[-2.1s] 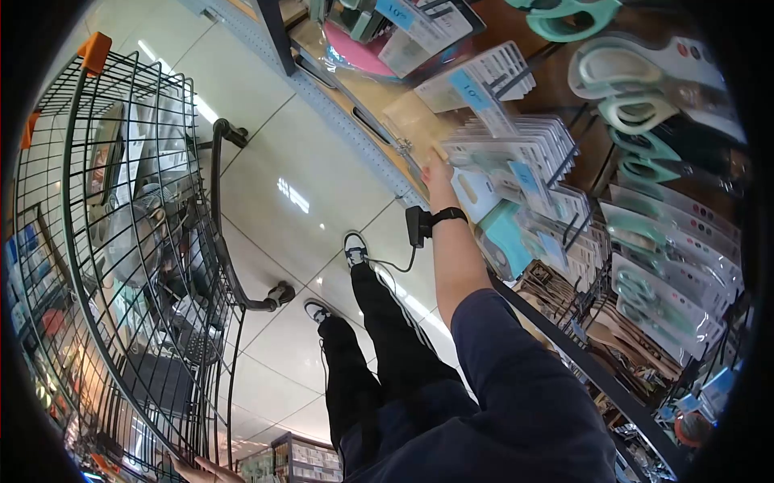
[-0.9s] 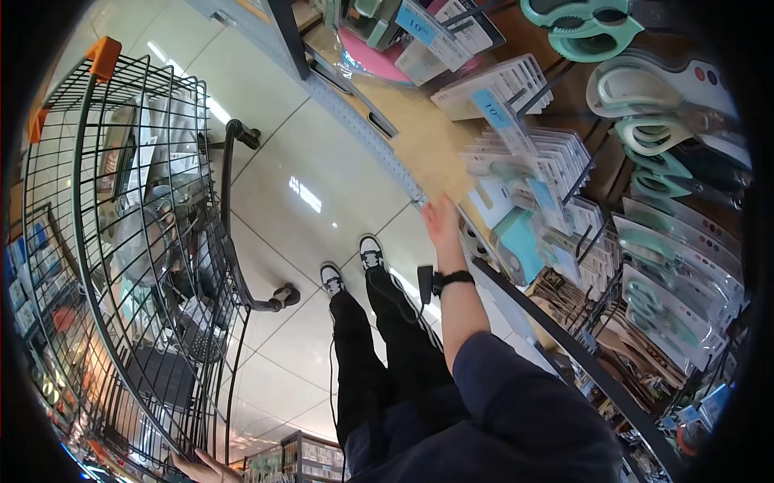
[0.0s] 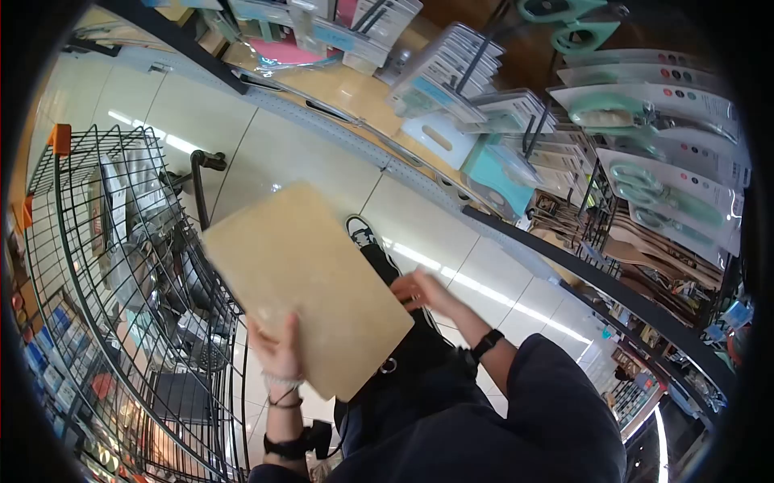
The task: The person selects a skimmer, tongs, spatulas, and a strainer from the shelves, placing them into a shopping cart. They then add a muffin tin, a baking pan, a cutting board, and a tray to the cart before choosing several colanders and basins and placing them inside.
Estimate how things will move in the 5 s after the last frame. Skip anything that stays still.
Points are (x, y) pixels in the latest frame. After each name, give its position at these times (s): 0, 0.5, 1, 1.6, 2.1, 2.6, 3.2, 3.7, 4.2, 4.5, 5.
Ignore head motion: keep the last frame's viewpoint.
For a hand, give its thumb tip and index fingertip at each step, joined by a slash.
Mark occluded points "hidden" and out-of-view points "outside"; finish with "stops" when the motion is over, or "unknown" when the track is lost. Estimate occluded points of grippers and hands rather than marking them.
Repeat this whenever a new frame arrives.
light wooden cutting board: (308, 290) (85, 402) hidden hidden hidden (144, 339) stops
left hand: (289, 315)/(262, 299) (101, 437)/(97, 421) (121, 425)/(120, 413) (120, 396)/(118, 381) (124, 391)/(130, 380) (123, 390)/(129, 381) (126, 388)/(131, 378) (125, 391)/(135, 380) (124, 392)/(132, 381) stops
right hand: (410, 275)/(401, 284) (487, 190)/(478, 192) (497, 195)/(488, 196) (483, 190)/(483, 190) (488, 191)/(484, 193) (491, 191)/(483, 196) (498, 195)/(489, 200) (467, 196)/(480, 189) (475, 182)/(476, 183) (458, 184)/(479, 169) (458, 171)/(484, 149)

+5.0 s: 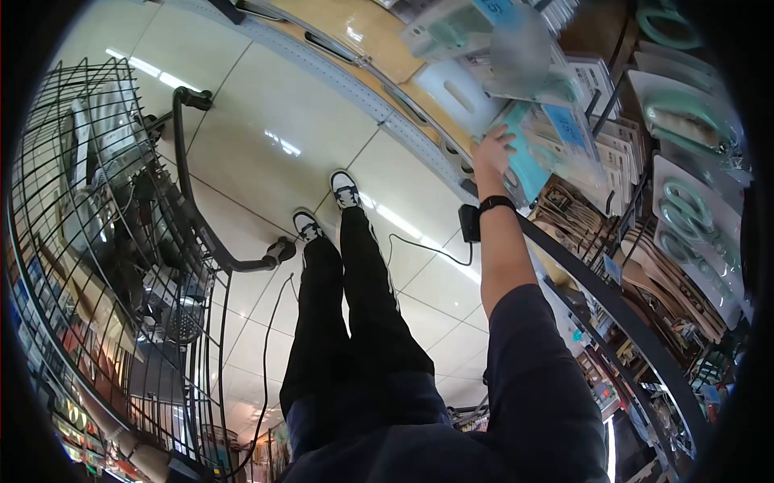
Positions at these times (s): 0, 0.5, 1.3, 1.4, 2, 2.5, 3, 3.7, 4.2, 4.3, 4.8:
wire shopping cart with orange corners: (116, 254) (116, 254) (116, 254) (116, 254) (116, 254) (116, 254) (116, 254) (120, 269) (96, 238) (93, 233) (66, 211)
teal and gray cutting board: (520, 155) (529, 171) (468, 392) outside hidden hidden (147, 116) stops
left hand: (75, 371)/(82, 352) (73, 359)/(73, 341) (110, 457)/(86, 425) (187, 450)/(151, 392) unknown
right hand: (475, 140)/(509, 124) (509, 193)/(509, 163) (578, 402)/(564, 402) outside unknown

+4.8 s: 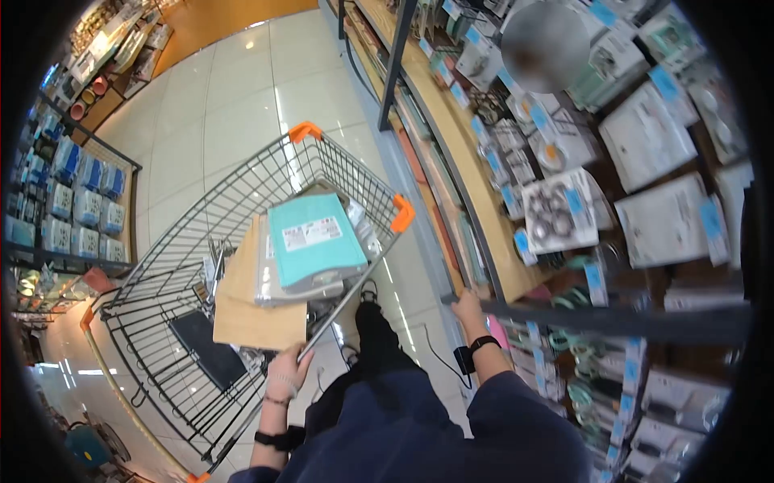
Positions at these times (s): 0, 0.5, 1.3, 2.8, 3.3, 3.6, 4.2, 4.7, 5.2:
wire shopping cart with orange corners: (254, 284) (182, 241) (189, 204) (155, 212) stops
green rectangular plastic box: hidden (449, 242) (457, 254) (121, 221) (120, 214) stops
left hand: (312, 354)/(305, 348) (143, 311)/(143, 304) (122, 247)/(123, 251) (81, 289)/(89, 299) (85, 291)/(92, 295) (93, 289)/(97, 290) (93, 290)/(96, 293) (104, 285)/(107, 288) (109, 269)/(118, 281)
right hand: (456, 304)/(463, 292) (435, 274)/(451, 270) (472, 288)/(463, 282) (96, 285)/(94, 276) (143, 310)/(133, 286) (184, 304)/(181, 277) (137, 234)/(125, 200) (150, 218)/(139, 187) (160, 198)/(149, 170)

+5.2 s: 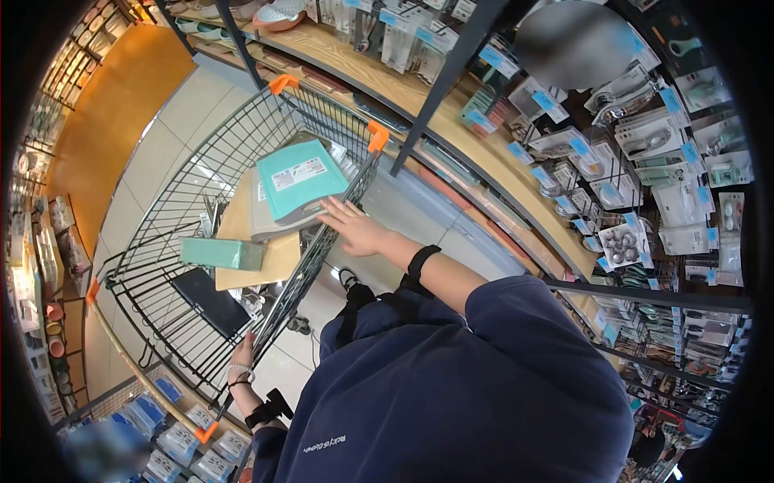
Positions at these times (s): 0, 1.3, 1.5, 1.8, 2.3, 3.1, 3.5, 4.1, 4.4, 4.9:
wire shopping cart with orange corners: (242, 242) (251, 240) (245, 232) (245, 232) (245, 232) (235, 224) (220, 218) (194, 213) (193, 216) (198, 209)
dark translucent tray with white label: hidden (420, 138) (420, 138) (425, 138) (431, 145) (407, 164) (406, 200) (356, 86) (272, 135) (241, 142)
left hand: (247, 330)/(253, 337) (188, 287)/(168, 283) (184, 256)/(169, 261) (180, 240)/(172, 249) (168, 273)/(158, 274) (192, 242)/(196, 246) (203, 223)/(204, 233) (196, 233)/(202, 245) (197, 233)/(203, 247) (203, 226)/(203, 247)
right hand: (345, 243)/(319, 215) (415, 159)/(416, 146) (416, 154)/(416, 146) (414, 151)/(419, 156) (430, 149)/(423, 150) (385, 180)/(385, 174) (424, 211)/(424, 205) (377, 128)/(378, 128) (251, 141)/(248, 141) (279, 220)/(279, 224)

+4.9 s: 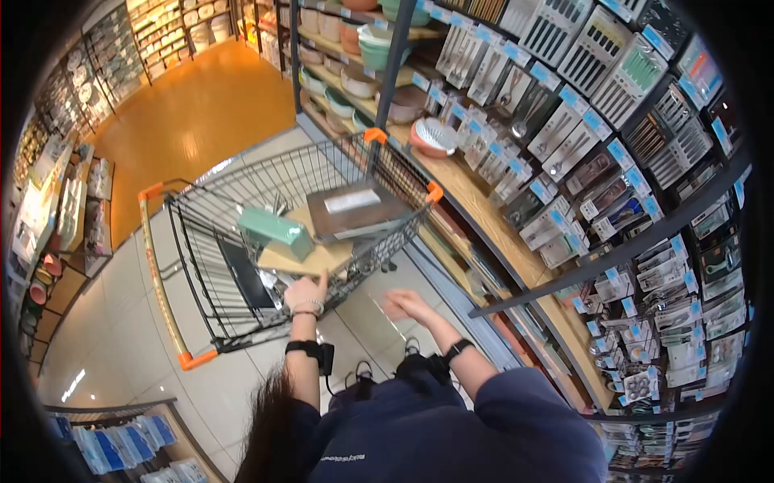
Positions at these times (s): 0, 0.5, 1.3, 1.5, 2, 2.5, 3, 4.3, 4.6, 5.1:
wire shopping cart with orange corners: (290, 242) (290, 232) (295, 196) (284, 179) (251, 140) (238, 114) (239, 110) (231, 74) (227, 64) (227, 64)
left hand: (325, 271)/(310, 286) (331, 283)/(314, 286) (300, 270)/(298, 266) (282, 252)/(280, 249) (254, 189)/(246, 204) (230, 160)/(221, 168) (225, 141)/(216, 155) (230, 113)/(228, 124) (228, 122)/(227, 133) (229, 107)/(229, 118)
right hand: (389, 295)/(382, 296) (394, 259)/(391, 231) (372, 223)/(362, 199) (353, 208)/(344, 186) (314, 166)/(304, 156) (304, 141)/(298, 124) (393, 165)/(396, 171) (356, 37)/(364, 34) (355, 39)/(362, 40) (359, 26)/(363, 24)

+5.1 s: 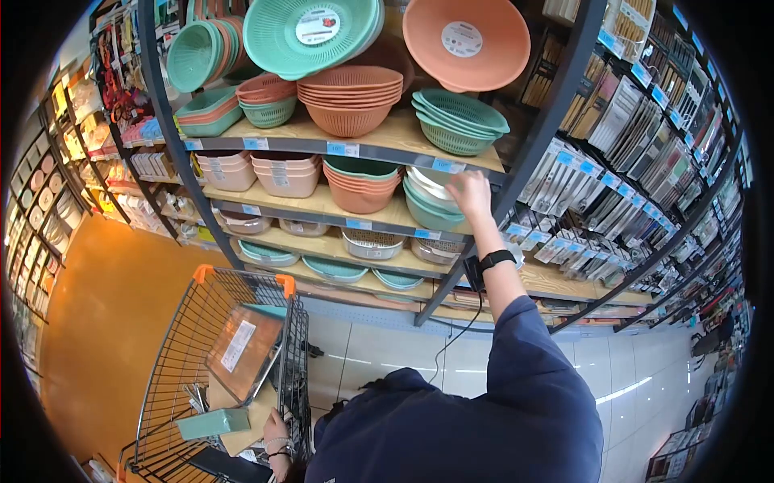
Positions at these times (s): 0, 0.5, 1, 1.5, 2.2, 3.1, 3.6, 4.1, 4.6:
green plastic colander: (462, 114) (462, 113) (466, 107) (476, 109) (456, 140) (138, 390) (139, 327) stops
left hand: (273, 409)/(279, 415) (282, 409)/(282, 412) (290, 395)/(286, 399) (395, 256)/(396, 224) (397, 187)/(429, 191) (173, 444)/(176, 425) (220, 400)/(229, 394) (303, 386)/(282, 365) (301, 338)/(279, 312)
right hand: (452, 183)/(458, 179) (449, 119)/(458, 114) (471, 119)/(467, 103) (497, 116)/(494, 98) (485, 192)/(489, 177) (197, 380)/(189, 381) (241, 324)/(228, 321) (338, 90)/(345, 68) (352, 76)/(358, 69)

